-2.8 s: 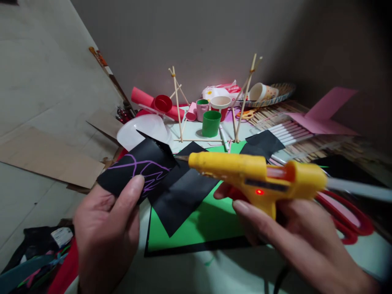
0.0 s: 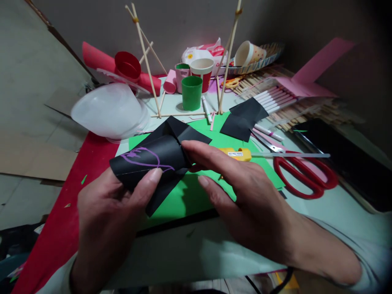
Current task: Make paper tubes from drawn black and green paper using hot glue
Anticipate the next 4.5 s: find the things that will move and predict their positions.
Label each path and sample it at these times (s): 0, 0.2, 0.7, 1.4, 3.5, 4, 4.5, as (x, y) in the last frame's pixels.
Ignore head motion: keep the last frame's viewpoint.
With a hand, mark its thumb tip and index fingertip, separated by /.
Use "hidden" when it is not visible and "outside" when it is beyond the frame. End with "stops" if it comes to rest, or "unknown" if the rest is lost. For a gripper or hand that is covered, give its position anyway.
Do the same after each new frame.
black paper tube with purple drawing and square base: (148, 164) (147, 163) (140, 156) (149, 159) hidden (157, 165) (145, 148)
right hand: (204, 174)/(183, 144) (206, 173)/(181, 144) (209, 173)/(178, 134) (212, 171)/(182, 128) (207, 159)/(189, 135) (212, 159)/(192, 132) (230, 152)/(241, 162)

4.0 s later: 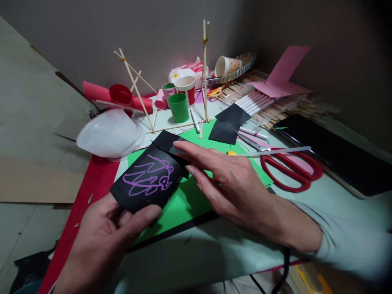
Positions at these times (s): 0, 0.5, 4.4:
yellow hot glue gun: (232, 154) (211, 161) hidden
black paper tube with purple drawing and square base: (149, 178) (138, 164) (126, 170)
left hand: (163, 206)/(154, 195) (137, 171)/(136, 150) (140, 182)/(137, 163)
right hand: (191, 167)/(173, 146) (210, 159)/(225, 166) unknown

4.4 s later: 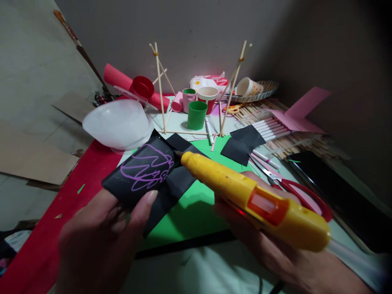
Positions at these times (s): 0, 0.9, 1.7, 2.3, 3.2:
yellow hot glue gun: hidden (255, 205) (255, 221) (251, 222) (240, 190)
black paper tube with purple drawing and square base: (141, 171) (132, 169) (138, 167) (137, 167) (134, 158)
left hand: (153, 188)/(152, 166) (148, 185)/(135, 168) (151, 185)/(132, 164) (154, 182)/(135, 160) (155, 180)/(139, 175)

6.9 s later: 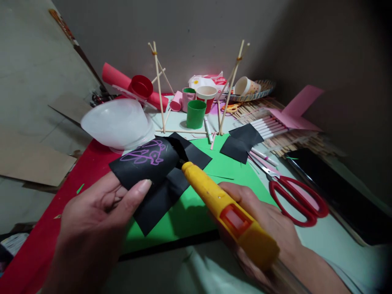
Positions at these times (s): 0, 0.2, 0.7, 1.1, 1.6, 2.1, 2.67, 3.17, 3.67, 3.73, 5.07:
yellow hot glue gun: (230, 214) (231, 200) (246, 169) (241, 182) (232, 188) (246, 231) stops
black paper tube with purple drawing and square base: (146, 162) (148, 163) (142, 159) (152, 158) (178, 165) (187, 169) (190, 179) (196, 177) (191, 186) (190, 190) (185, 221)
left hand: (149, 180)/(118, 209) (156, 180)/(129, 195) (151, 170)/(146, 159) (153, 168)/(148, 164) (185, 169)/(177, 162) (193, 189)/(189, 189) (201, 196)/(188, 199) unknown
right hand: (214, 230)/(210, 205) (216, 215)/(211, 203) (247, 169)/(237, 187) (242, 171)/(244, 218) (252, 194)/(264, 210) (224, 212)/(209, 156) (221, 195)/(203, 158) (226, 191)/(219, 186) (224, 193)/(205, 176) (221, 191)/(201, 173) (167, 230)/(163, 208)

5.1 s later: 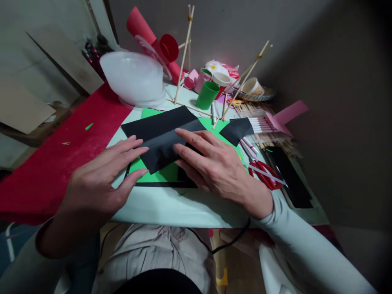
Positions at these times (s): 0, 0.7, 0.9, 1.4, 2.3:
black paper tube with purple drawing and square base: (191, 163) (203, 160) (214, 155) (197, 156) (229, 123)
left hand: (144, 169)/(149, 147) (154, 173)/(151, 151) (176, 179)/(167, 142) (182, 150)/(189, 137) (228, 148)/(210, 106)
right hand: (179, 165)/(173, 154) (192, 152)/(187, 140) (214, 131)/(204, 125) (277, 156)/(253, 107) (230, 133)/(249, 83)

